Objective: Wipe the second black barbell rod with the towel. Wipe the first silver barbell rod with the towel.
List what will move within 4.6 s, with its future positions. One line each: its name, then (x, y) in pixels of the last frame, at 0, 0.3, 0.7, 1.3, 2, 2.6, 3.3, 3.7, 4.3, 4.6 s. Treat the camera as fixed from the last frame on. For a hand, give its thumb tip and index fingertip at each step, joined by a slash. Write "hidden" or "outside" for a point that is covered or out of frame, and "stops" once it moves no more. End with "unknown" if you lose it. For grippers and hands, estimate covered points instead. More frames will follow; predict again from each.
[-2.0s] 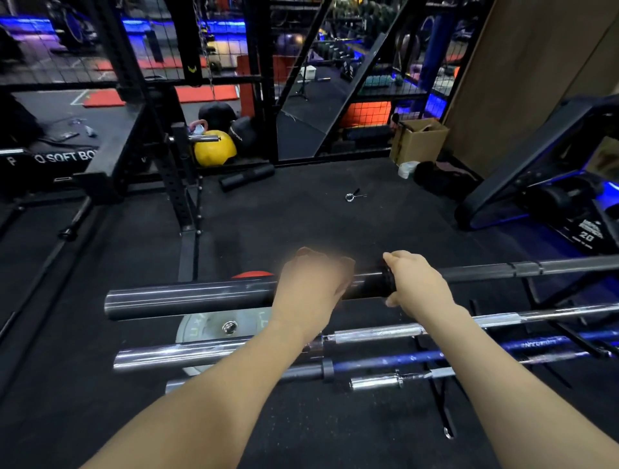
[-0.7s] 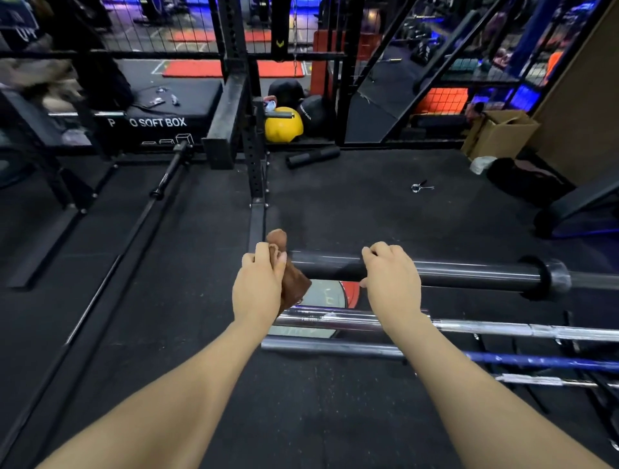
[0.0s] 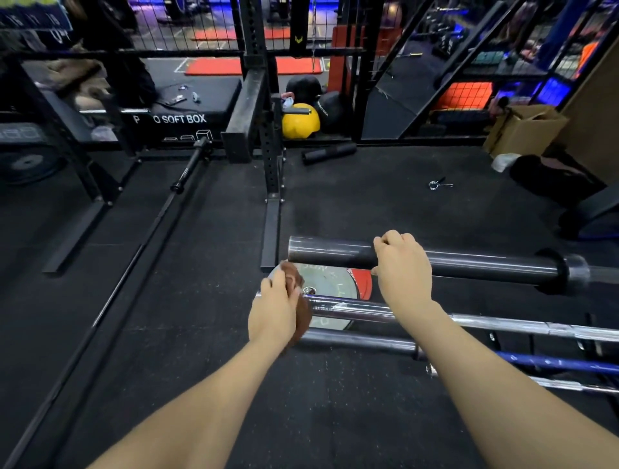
brown towel: (299, 305) (335, 334) (400, 337) (461, 368) (441, 387) (478, 372) (476, 339) (494, 326) (437, 305) (436, 306)
left hand: (294, 282)/(281, 276) (338, 300)/(327, 300) (408, 309)/(394, 307) (459, 342)/(451, 345) (440, 352)/(436, 354) (467, 340)/(472, 343) (431, 329)/(421, 313) (445, 327)/(435, 309) (403, 315)/(397, 297) (401, 323)/(399, 299)
right hand: (388, 279)/(384, 266) (398, 290)/(395, 253) (435, 326)/(441, 298) (474, 369)/(470, 363) (445, 377)/(429, 364) (487, 383)/(482, 371) (488, 344)/(482, 325) (506, 333)/(497, 315) (452, 309)/(462, 287) (448, 310)/(450, 301)

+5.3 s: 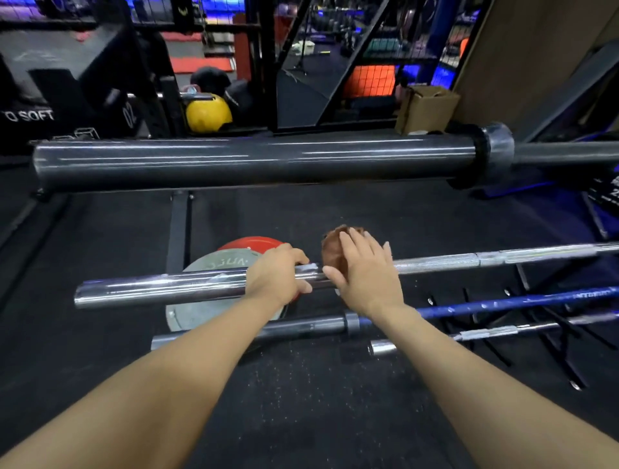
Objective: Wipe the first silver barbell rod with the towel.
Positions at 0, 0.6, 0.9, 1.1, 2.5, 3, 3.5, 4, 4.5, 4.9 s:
brown towel: (337, 250) (338, 263) (339, 257) (332, 262) (336, 269) (336, 264) (331, 263) (304, 273) (297, 264) (279, 262)
left hand: (311, 284)/(307, 256) (312, 284)/(308, 258) (313, 285)/(309, 254) (312, 284)/(308, 256) (270, 285)/(270, 267) (268, 287)/(272, 270) (268, 300)/(263, 252) (249, 303)/(238, 280) (246, 298)/(240, 269) (248, 293)/(242, 267)
right hand: (328, 264)/(342, 234) (331, 284)/(337, 247) (321, 240)/(326, 231) (326, 271)/(336, 241) (330, 286)/(341, 254) (327, 282)/(336, 250) (329, 270)/(339, 237) (308, 286)/(321, 260) (294, 283)/(313, 259) (280, 276)/(294, 247)

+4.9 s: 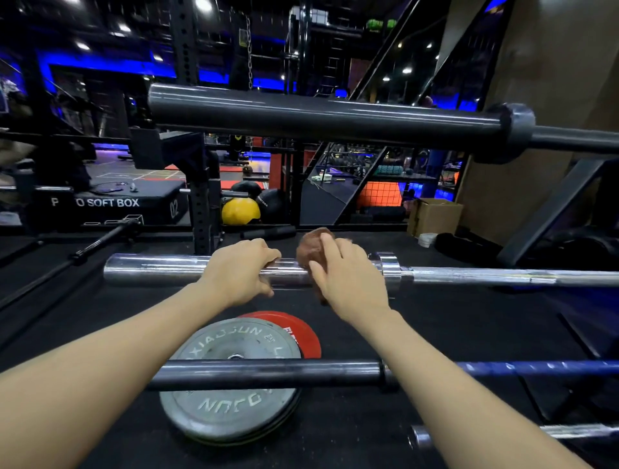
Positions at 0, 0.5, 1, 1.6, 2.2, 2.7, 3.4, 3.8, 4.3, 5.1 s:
brown towel: (314, 252) (296, 254) (361, 270) (361, 277) (323, 264) (345, 265) (176, 266) (211, 266) (335, 271) (332, 268)
left hand: (279, 286)/(275, 259) (300, 262)/(287, 248) (357, 256)/(352, 228) (368, 240)/(359, 247) (322, 271)/(313, 263) (343, 273)/(333, 265) (171, 259)/(160, 252) (205, 265)/(195, 266) (340, 267)/(329, 253) (318, 303)/(332, 279)
right hand: (316, 263)/(329, 241) (294, 262)/(306, 237) (381, 305)/(381, 251) (377, 300)/(377, 255) (381, 300)/(377, 251) (356, 287)/(358, 244) (284, 275)/(282, 256) (283, 276)/(280, 260) (366, 293)/(367, 244) (374, 304)/(379, 258)

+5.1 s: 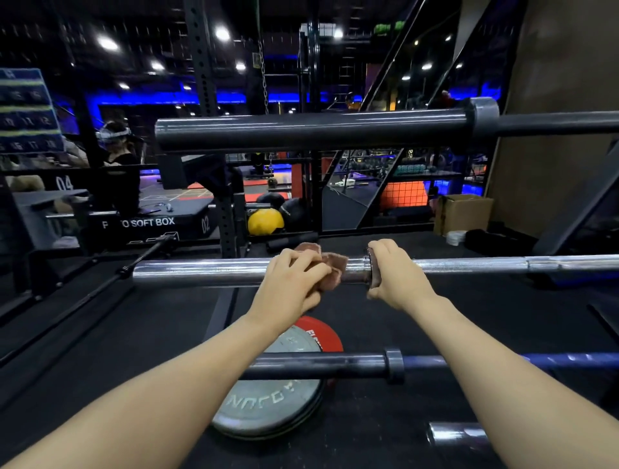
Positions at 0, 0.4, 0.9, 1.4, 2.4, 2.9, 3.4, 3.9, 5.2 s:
brown towel: (323, 264) (359, 262) (352, 261) (261, 261) (150, 276) (250, 290) (327, 223) (317, 253) (312, 256)
left hand: (312, 296)/(323, 273) (366, 270)/(359, 250) (351, 288)/(351, 259) (257, 296)/(257, 262) (154, 283)/(136, 263) (238, 261)/(233, 246) (292, 235)/(290, 228) (256, 282)/(256, 254) (219, 258)/(222, 243)
right hand: (367, 296)/(370, 253) (369, 294)/(366, 246) (369, 286)/(366, 251) (373, 287)/(368, 250) (266, 277)/(259, 252) (256, 265)/(242, 272) (344, 243)/(332, 216) (309, 260)/(323, 246) (309, 265)/(329, 251)

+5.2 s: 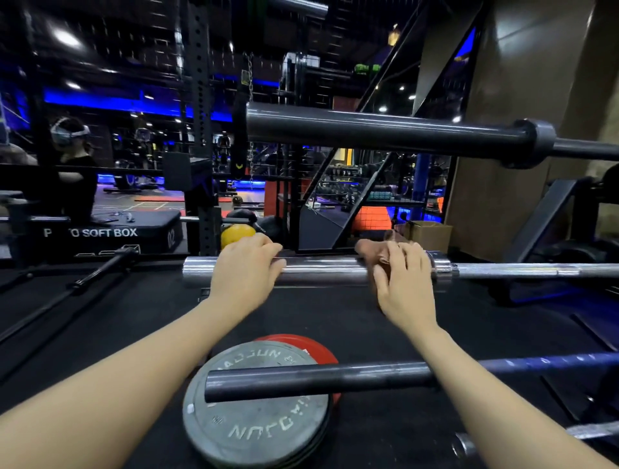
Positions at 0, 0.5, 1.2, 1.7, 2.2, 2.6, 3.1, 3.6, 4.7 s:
brown towel: (376, 257) (262, 253) (247, 259) (210, 263) (312, 264) (380, 265) (400, 269) (356, 267) (277, 267)
left hand: (285, 256)/(281, 242) (187, 253)/(200, 261) (191, 259)/(200, 254) (192, 256)/(203, 257) (189, 256)/(195, 253) (274, 247)/(266, 228) (318, 277)/(306, 257) (296, 306)/(298, 277) (257, 265)/(255, 253)
right hand: (381, 265)/(390, 253) (256, 277)/(258, 256) (271, 299)/(249, 280) (201, 281)/(196, 277) (325, 283)/(313, 256) (397, 299)/(385, 257) (412, 286)/(404, 253) (367, 283)/(361, 257) (284, 267)/(275, 251)

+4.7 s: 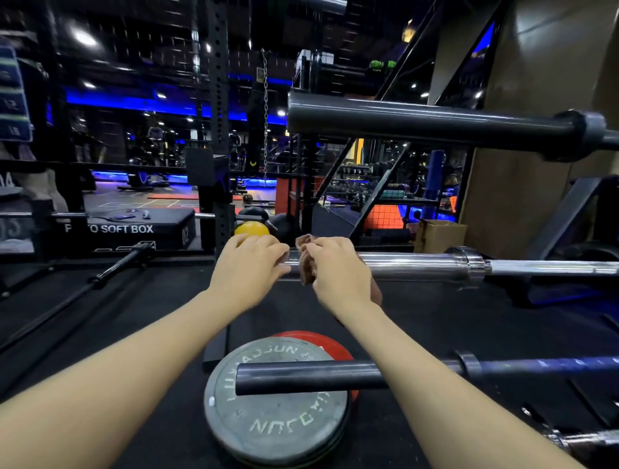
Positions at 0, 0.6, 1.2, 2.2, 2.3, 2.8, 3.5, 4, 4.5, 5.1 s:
brown towel: (311, 261) (249, 259) (333, 267) (367, 257) (393, 253) (380, 258) (369, 303) (406, 297) (435, 245) (358, 239)
left hand: (291, 259)/(288, 247) (224, 246)/(234, 265) (239, 260)/(235, 252) (295, 254)/(284, 223) (325, 265)/(312, 225) (333, 268)/(319, 250) (347, 257)/(347, 242) (390, 252)/(384, 265) (387, 253)/(372, 231) (335, 278)/(330, 249)
right hand: (319, 261)/(309, 245) (247, 265)/(239, 251) (342, 271)/(335, 243) (380, 265)/(373, 249) (404, 265)/(401, 248) (393, 266)/(383, 250) (349, 269)/(362, 266) (403, 265)/(412, 247) (449, 245)/(455, 222) (363, 271)/(379, 235)

